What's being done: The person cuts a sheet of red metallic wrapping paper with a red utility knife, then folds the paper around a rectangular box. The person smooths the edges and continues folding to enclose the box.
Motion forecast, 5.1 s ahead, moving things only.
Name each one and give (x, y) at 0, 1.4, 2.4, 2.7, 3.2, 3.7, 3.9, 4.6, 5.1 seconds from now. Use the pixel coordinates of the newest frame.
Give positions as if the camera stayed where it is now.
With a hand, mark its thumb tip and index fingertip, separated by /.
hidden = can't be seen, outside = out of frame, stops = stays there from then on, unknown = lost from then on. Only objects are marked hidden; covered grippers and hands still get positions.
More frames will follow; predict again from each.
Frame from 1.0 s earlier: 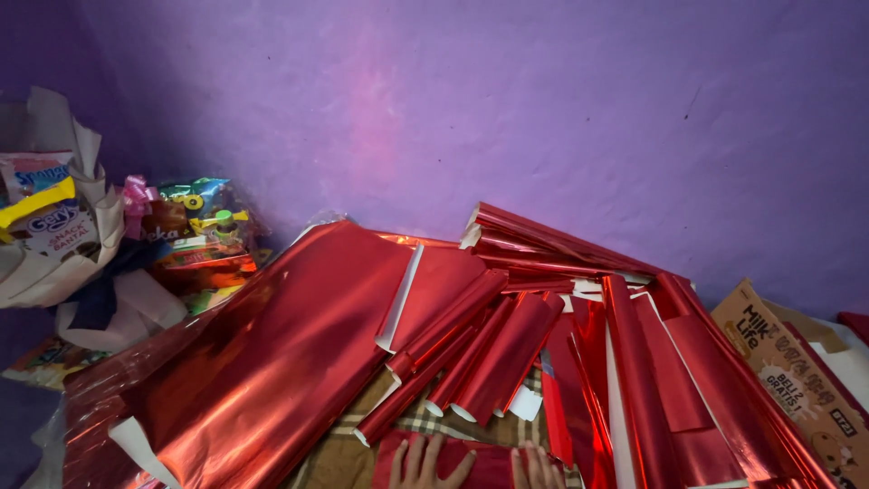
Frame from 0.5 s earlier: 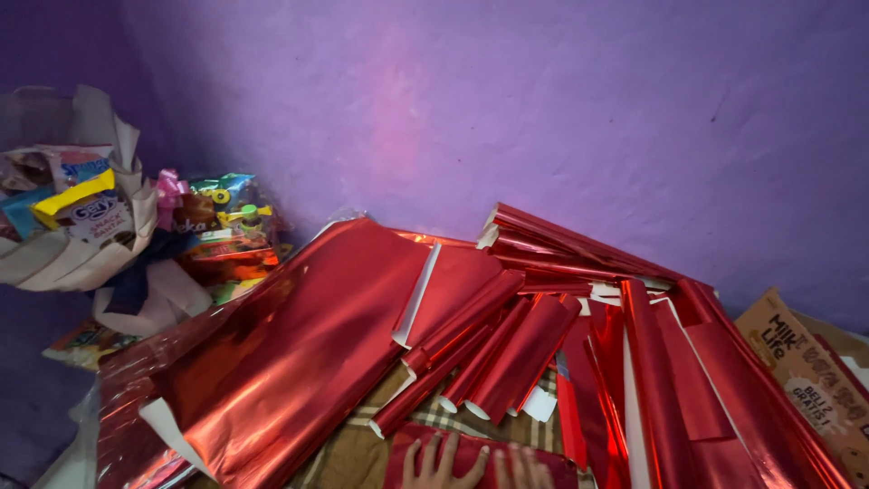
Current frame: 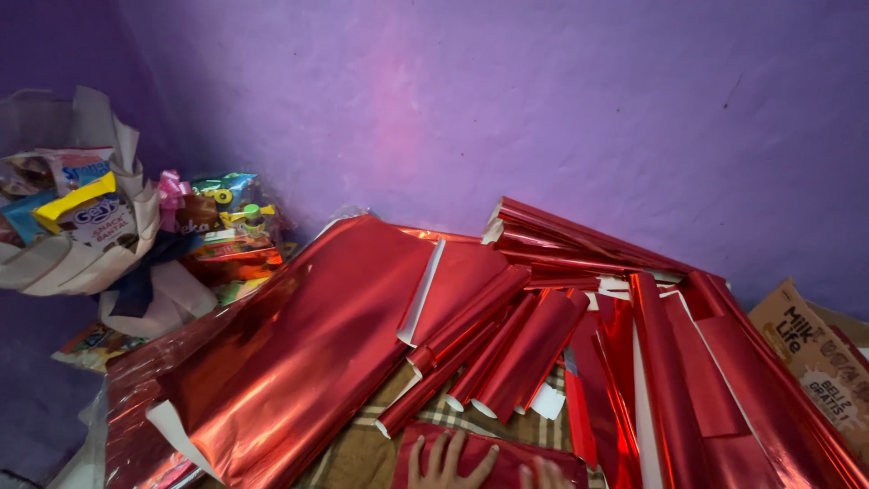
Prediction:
curled red metallic paper sheet: (530, 353) (542, 338) outside (510, 483) outside outside outside outside outside
left hand: (497, 469)/(496, 441) outside/(494, 445) outside outside/(485, 481) outside (478, 480)/(479, 468) (460, 453)/(465, 443) outside/(418, 439) outside/(498, 459)
right hand: (513, 480)/(515, 457) (500, 404)/(501, 368) (551, 486)/(549, 451) (574, 475)/(566, 443) outside/(507, 460) outside/(517, 454) outside/(520, 451) outside/(502, 466) outside/(505, 470)

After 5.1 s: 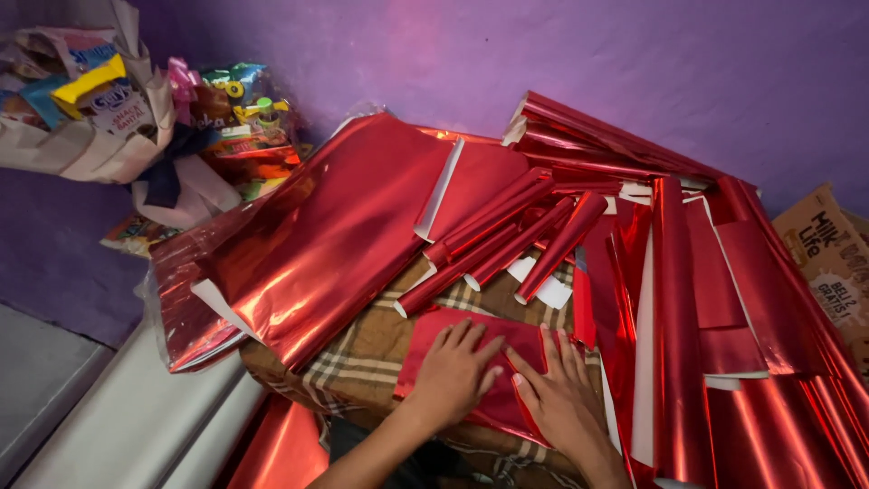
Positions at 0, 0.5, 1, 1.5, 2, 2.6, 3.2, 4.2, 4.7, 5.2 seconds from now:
curled red metallic paper sheet: (482, 372) (488, 374) (487, 374) (490, 373) (489, 373) (493, 375) (487, 373) (491, 373) (502, 380) (501, 376)
small red metallic paper roll: (489, 217) (489, 217) (489, 217) (489, 217) (489, 217) (489, 217) (489, 217) (489, 217) (489, 217) (503, 235)
left hand: (499, 370)/(500, 335) (506, 392)/(498, 336) (508, 397)/(500, 338) (492, 379)/(485, 328) (490, 381)/(481, 329) (495, 383)/(480, 329) (501, 393)/(490, 336) (484, 373)/(478, 339) (490, 298)/(481, 267) (486, 260)/(481, 240)
right hand: (515, 378)/(506, 345) (517, 393)/(516, 349) (519, 392)/(513, 348) (522, 386)/(532, 343) (518, 388)/(523, 346) (526, 378)/(535, 337) (503, 354)/(505, 311) (501, 349)/(496, 325) stops

